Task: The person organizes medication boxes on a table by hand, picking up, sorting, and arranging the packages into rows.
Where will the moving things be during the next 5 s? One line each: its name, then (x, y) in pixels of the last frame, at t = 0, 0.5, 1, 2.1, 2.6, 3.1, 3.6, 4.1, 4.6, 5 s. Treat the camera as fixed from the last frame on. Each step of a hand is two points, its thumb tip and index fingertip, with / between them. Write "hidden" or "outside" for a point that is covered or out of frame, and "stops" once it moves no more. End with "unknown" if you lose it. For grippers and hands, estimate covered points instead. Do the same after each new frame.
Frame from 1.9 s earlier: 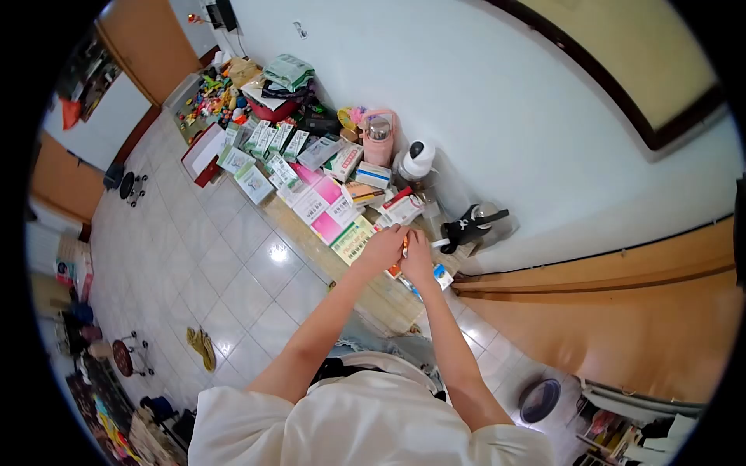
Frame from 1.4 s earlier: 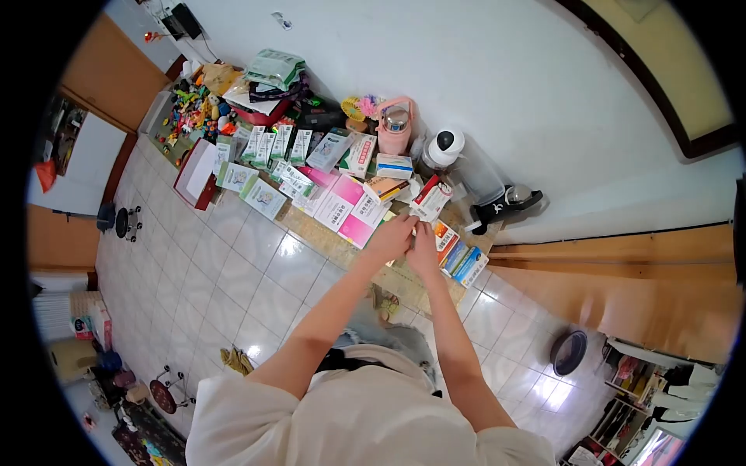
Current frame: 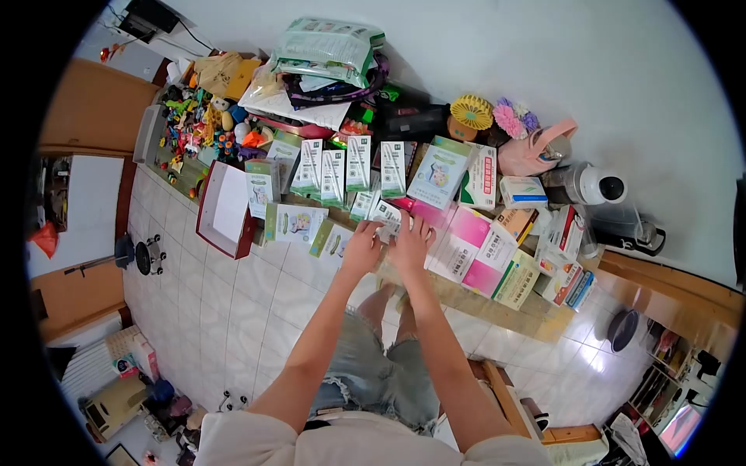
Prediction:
slim white and green medicine box: (388, 217) (402, 219) (412, 227) (411, 220) (413, 232) (416, 240) stops
slim white and green medicine box: (308, 168) (308, 168) (308, 168) (317, 151) (315, 158) (305, 159) (306, 161) (306, 158) (300, 161) (300, 161)
slim white and green medicine box: (333, 177) (333, 177) (333, 177) (333, 177) (332, 177) (332, 177) (323, 166) (323, 168) (319, 161) (317, 165)
slim white and green medicine box: (358, 163) (358, 163) (358, 163) (358, 163) (358, 163) (358, 163) (358, 163) (358, 163) (355, 168) (344, 175)
left hand: (376, 237)/(381, 225) (389, 242)/(392, 228) (322, 187)/(321, 170) (333, 172)/(328, 147) (322, 172)/(298, 143) (312, 173)/(292, 144) (309, 173)/(296, 143) (310, 173)/(297, 142) (318, 167)/(322, 145) (335, 176)/(339, 158)
right hand: (396, 241)/(404, 212) (405, 241)/(422, 216) (396, 240)/(421, 230) (391, 223)/(419, 221) (399, 243)/(425, 231) (330, 207)/(351, 185) (307, 188)/(338, 166) (314, 194)/(339, 177) (341, 191)/(368, 173) (337, 198)/(363, 180)

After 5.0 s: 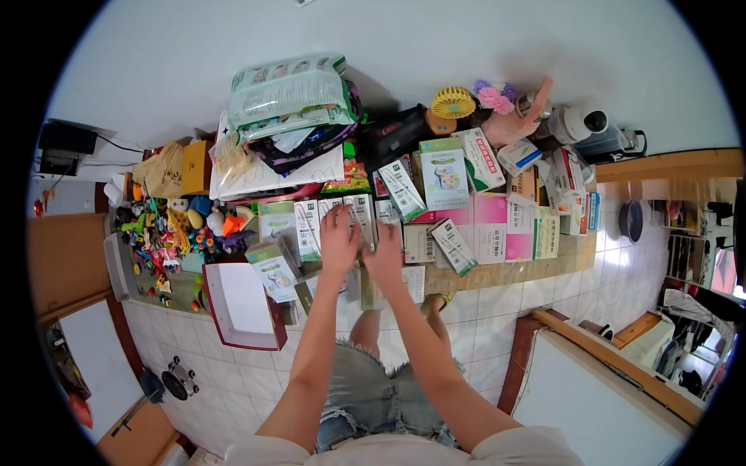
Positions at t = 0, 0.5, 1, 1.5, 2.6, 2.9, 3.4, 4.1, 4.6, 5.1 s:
slim white and green medicine box: (453, 246) (453, 246) (453, 246) (446, 240) (389, 224) stops
slim white and green medicine box: (402, 191) (399, 194) (386, 222) (386, 226) hidden hidden hidden hidden hidden hidden
large pale green cartoon box: (444, 174) (444, 174) (444, 174) (444, 174) (441, 173) (446, 174) (454, 198) (312, 259) (303, 243) (275, 243)
large pale green cartoon box: (274, 271) (274, 271) (274, 271) (274, 271) (274, 271) (274, 271) (274, 271) (273, 269) (286, 260) hidden
left hand: (355, 227)/(350, 207) (369, 240)/(370, 222) (372, 244)/(373, 225) (370, 243)/(373, 224) (337, 223)/(294, 208) (382, 211)/(369, 188) (434, 225)/(423, 207) (268, 282)/(269, 273) (257, 251)/(254, 243) (249, 225)/(256, 217)
right hand: (364, 246)/(383, 217) (393, 220)/(418, 196) (386, 243)/(402, 222) (439, 257)/(461, 240) (428, 201)/(459, 193) (445, 198)/(469, 191) (460, 226)/(471, 223) (321, 297)/(334, 268) (311, 273)/(324, 254) (289, 265)/(300, 251)

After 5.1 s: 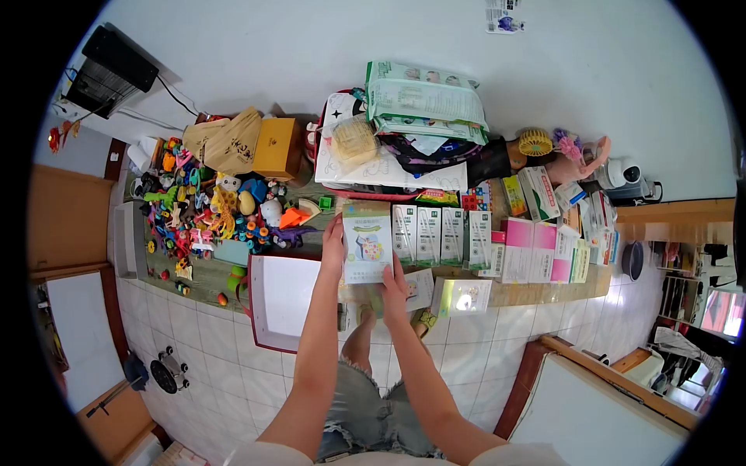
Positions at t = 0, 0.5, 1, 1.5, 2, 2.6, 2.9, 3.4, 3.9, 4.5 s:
large pale green cartoon box: (462, 296) (462, 296) (462, 296) (462, 296) (462, 296) (462, 296) (466, 293) (439, 320) (379, 270) (382, 280)
left hand: (340, 219)/(344, 213) (359, 237)/(346, 217) (353, 246)/(341, 236) (353, 247)/(342, 236) (358, 292)/(347, 278) (435, 304)/(426, 290) (446, 308)/(434, 293) (408, 307)/(404, 295) (357, 268)/(350, 251) (340, 271)/(326, 256)
right hand: (388, 266)/(391, 254) (369, 273)/(396, 253) (375, 276)/(389, 268) (371, 256)/(368, 254) (404, 309)/(407, 302) (467, 315)/(463, 314) (478, 301)/(473, 299) (469, 318)/(468, 300) (383, 284)/(401, 259) (385, 283)/(396, 262)

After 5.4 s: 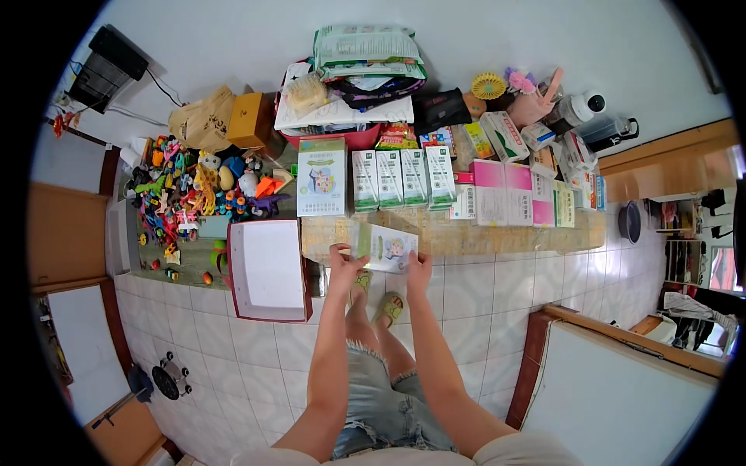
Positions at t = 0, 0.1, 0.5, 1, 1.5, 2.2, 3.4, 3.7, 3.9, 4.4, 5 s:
large pale green cartoon box: (386, 248) (390, 248) (352, 197) (312, 172) stops
white and green box with red lettering: (505, 136) (505, 136) (505, 136) (505, 136) (505, 136) (505, 136) (505, 142) (496, 173) (493, 189) (488, 194) (503, 189)
left hand: (366, 257)/(347, 245) (373, 260)/(355, 244) (331, 217)/(305, 191) (311, 199)/(287, 164) (324, 184)/(310, 156) (487, 248)/(489, 237) (503, 149)/(495, 136) (493, 182)/(488, 165) (490, 202)/(485, 184) (487, 207)/(481, 189) (511, 186)/(507, 168)
right hand: (408, 253)/(415, 252) (416, 251)/(418, 250) (382, 213)/(395, 195) (327, 214)/(343, 192) (353, 200)/(363, 184) (503, 250)/(503, 242) (518, 157)/(525, 152) (511, 186)/(518, 176) (505, 206)/(514, 189) (504, 213)/(512, 193) (546, 186)/(551, 175)

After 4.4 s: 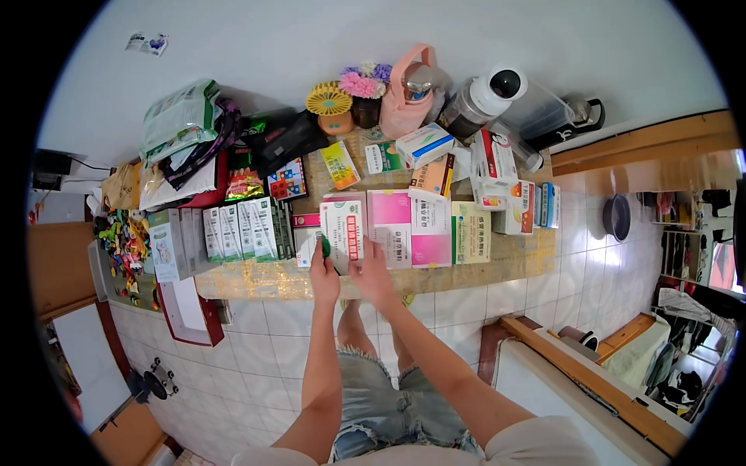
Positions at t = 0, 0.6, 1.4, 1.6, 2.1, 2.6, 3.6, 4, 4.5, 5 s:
tan box with brown and yellow stripe: (432, 175) (432, 175) (431, 184) (416, 216) (389, 242) stops
orange and white medicine box: (518, 207) (518, 207) (518, 207) (518, 207) (518, 207) (518, 207) (520, 204) (517, 206) (530, 214) (475, 240)
left hand: (326, 259)/(320, 237) (339, 238)/(329, 218) (418, 197)/(409, 190) (405, 234)/(396, 218) (371, 266)/(360, 247) (355, 250)/(322, 240) (488, 201)/(485, 188) (511, 229)/(502, 223) (518, 239)/(509, 224) (461, 279)/(451, 259)
right hand: (352, 263)/(366, 236) (416, 223)/(427, 205) (436, 202)/(451, 187) (422, 240)/(438, 214) (401, 265)/(413, 240) (392, 271)/(414, 239) (519, 207)/(535, 197) (520, 220)/(530, 216) (535, 227)/(540, 227) (485, 255)/(490, 249)

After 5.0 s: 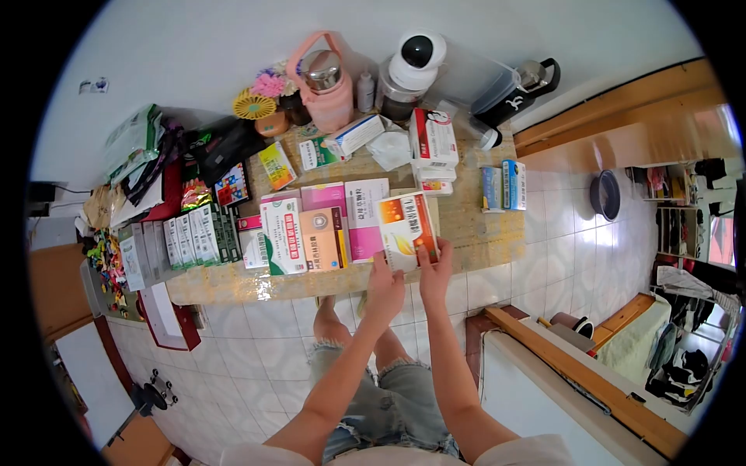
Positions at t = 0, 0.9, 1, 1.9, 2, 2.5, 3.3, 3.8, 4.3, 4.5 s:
orange and white medicine box: (408, 230) (364, 230) (365, 230) (359, 209) stops
red and white box with woman logo: (435, 136) (435, 136) (435, 136) (436, 134) (436, 135) (363, 204) (319, 232) stops
white box with dark green band: hidden hidden hidden hidden hidden (425, 136) (425, 136) (431, 135) (412, 164) (374, 205)
left hand: (398, 272)/(386, 252) (356, 262)/(341, 235) (355, 256)/(341, 230) (429, 146)/(417, 134) (429, 148)/(418, 133) (352, 235)/(339, 213) (310, 251)/(289, 229) (419, 154)/(408, 137) (397, 194)/(391, 167) (366, 248)/(353, 220)
right hand: (423, 245)/(431, 238) (375, 250)/(392, 233) (376, 250)/(393, 232) (446, 147)/(451, 143) (445, 153)/(451, 148) (376, 228)/(388, 206) (340, 256)/(351, 224) (436, 162)/(454, 145) (416, 199)/(434, 171) (384, 240)/(403, 208)

